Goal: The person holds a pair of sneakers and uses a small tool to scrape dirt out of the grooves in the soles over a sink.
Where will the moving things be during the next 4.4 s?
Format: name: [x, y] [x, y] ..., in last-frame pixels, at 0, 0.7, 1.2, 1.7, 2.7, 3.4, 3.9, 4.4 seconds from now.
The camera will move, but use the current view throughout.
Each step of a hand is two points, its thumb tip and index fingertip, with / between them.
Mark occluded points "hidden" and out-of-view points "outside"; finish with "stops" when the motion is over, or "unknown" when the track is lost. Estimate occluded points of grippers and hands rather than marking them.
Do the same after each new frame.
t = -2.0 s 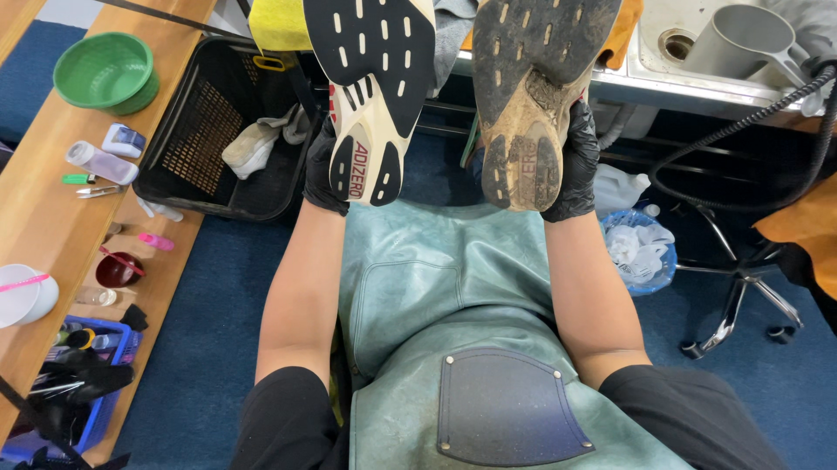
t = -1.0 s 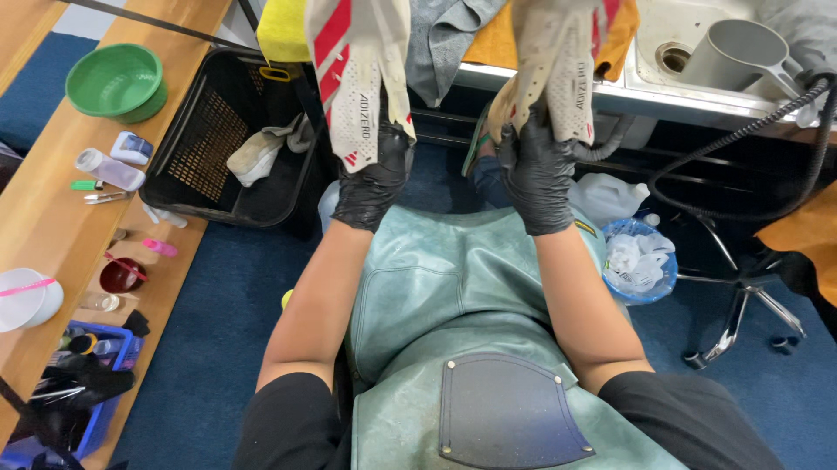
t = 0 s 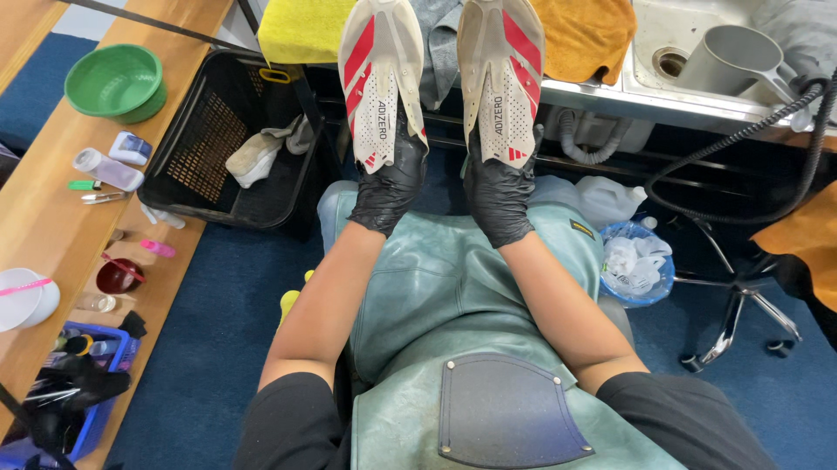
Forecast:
left hand: [416, 135]/[404, 96] [422, 134]/[409, 102] [423, 134]/[408, 105] [422, 137]/[410, 107] stops

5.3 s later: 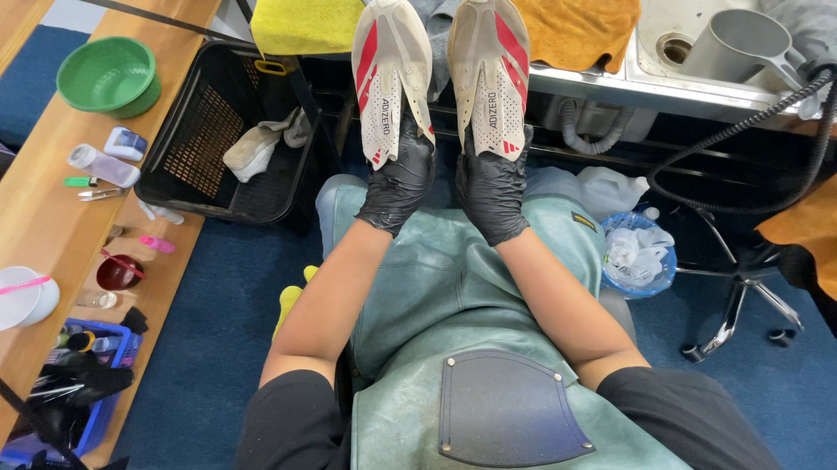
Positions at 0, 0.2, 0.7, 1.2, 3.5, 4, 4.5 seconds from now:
dirty white sneaker with red stripes: [489, 73] [490, 74] [489, 72] [490, 72] hidden [607, 33] outside
grey cloth: [438, 26] [438, 26] [438, 26] [438, 26] [438, 26] [438, 26] outside
right hand: [465, 162]/[466, 131] [464, 162]/[467, 130] [443, 155]/[468, 130] [452, 157]/[468, 128] unknown

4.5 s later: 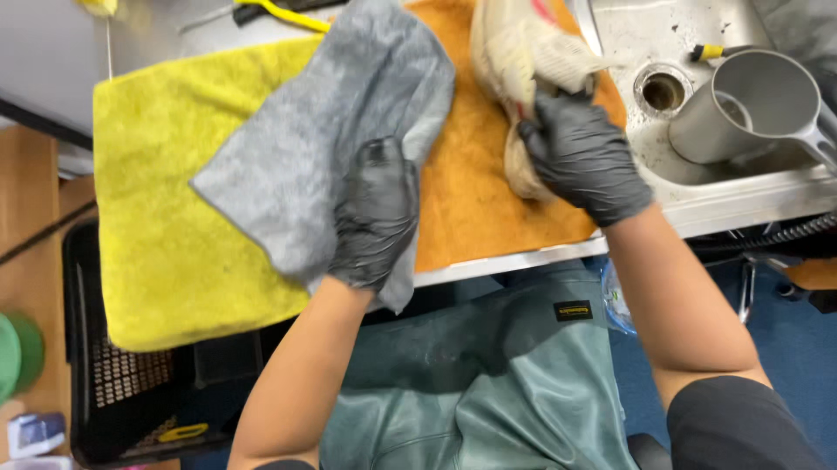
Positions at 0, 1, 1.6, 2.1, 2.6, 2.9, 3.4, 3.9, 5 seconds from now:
dirty white sneaker with red stripes: [530, 72] [527, 163] [527, 163] [527, 163] [375, 69] [176, 154] [169, 114] [156, 131] [145, 149]
grey cloth: [333, 144] [734, 395] outside outside [661, 341] [661, 341] hidden hidden hidden
left hand: [410, 172]/[390, 157] outside outside [614, 301]/[610, 250] [391, 160]/[358, 112] [286, 289]/[201, 257] [220, 250]/[59, 209] [161, 234]/[74, 193] [66, 303]/[69, 242]
right hand: [526, 132]/[538, 127] outside outside/[679, 429] outside [600, 208]/[631, 173] [621, 151]/[628, 148] [610, 94]/[632, 58] [615, 170]/[640, 166] outside

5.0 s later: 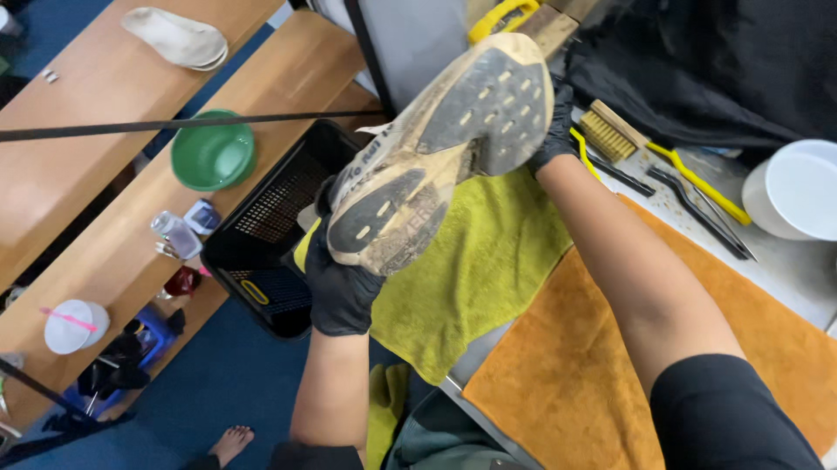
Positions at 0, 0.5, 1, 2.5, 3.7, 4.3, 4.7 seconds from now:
dirty white sneaker with red stripes: [438, 157] [489, 105] [516, 111] outside [825, 396] [802, 382] [804, 382]
thin metal scraping tool: hidden [499, 175] hidden outside outside outside outside
left hand: [327, 223]/[358, 186] [355, 170]/[404, 139] [379, 173]/[423, 140] outside [818, 403]/[834, 407] [790, 378]/[807, 384] [785, 379]/[804, 384]
right hand: [567, 67]/[553, 78] [522, 107]/[538, 60] [495, 194]/[496, 183] outside outside outside outside

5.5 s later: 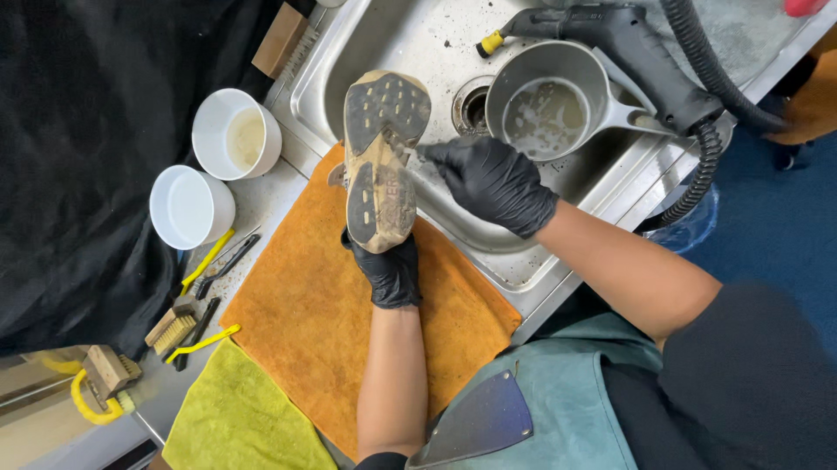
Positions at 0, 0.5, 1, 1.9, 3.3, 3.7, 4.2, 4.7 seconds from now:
dirty white sneaker with red stripes: [383, 159] [385, 158] [381, 168] [360, 135] [365, 215] [379, 218] [389, 215] [381, 217]
thin metal scraping tool: [411, 149] [411, 135] [401, 155] hidden [420, 186] [416, 205] [417, 227] [420, 216]
left hand: [347, 235]/[366, 213] [344, 229]/[358, 198] [344, 224]/[365, 191] [324, 194]/[337, 158] [392, 246]/[317, 226] [391, 254]/[337, 233] [405, 258]/[360, 238] [392, 255]/[350, 234]
right hand: [440, 172]/[432, 166] [438, 162]/[434, 158] [433, 168]/[428, 170] [429, 176]/[425, 176] [439, 200]/[427, 194] [450, 229]/[448, 232] [447, 242]/[445, 245] [450, 248]/[437, 243]

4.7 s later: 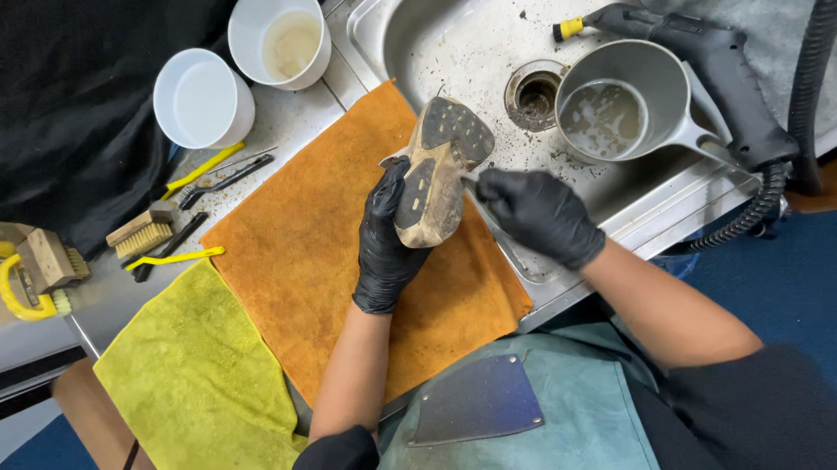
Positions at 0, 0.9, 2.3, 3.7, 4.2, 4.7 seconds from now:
dirty white sneaker with red stripes: [438, 170] [440, 171] [445, 170] [450, 175] [452, 183] [453, 181]
thin metal scraping tool: [468, 181] [463, 223] [495, 236] [482, 190] [482, 214] [467, 227]
left hand: [436, 212]/[400, 178] [447, 192]/[407, 165] [472, 201]/[423, 171] [471, 212]/[428, 182] [469, 216]/[428, 187] [466, 217]/[424, 187]
right hand: [491, 222]/[477, 214] [498, 233]/[493, 231] [493, 244]/[491, 246] [507, 231]/[502, 227] [510, 234]/[512, 237] [500, 240]/[503, 244]

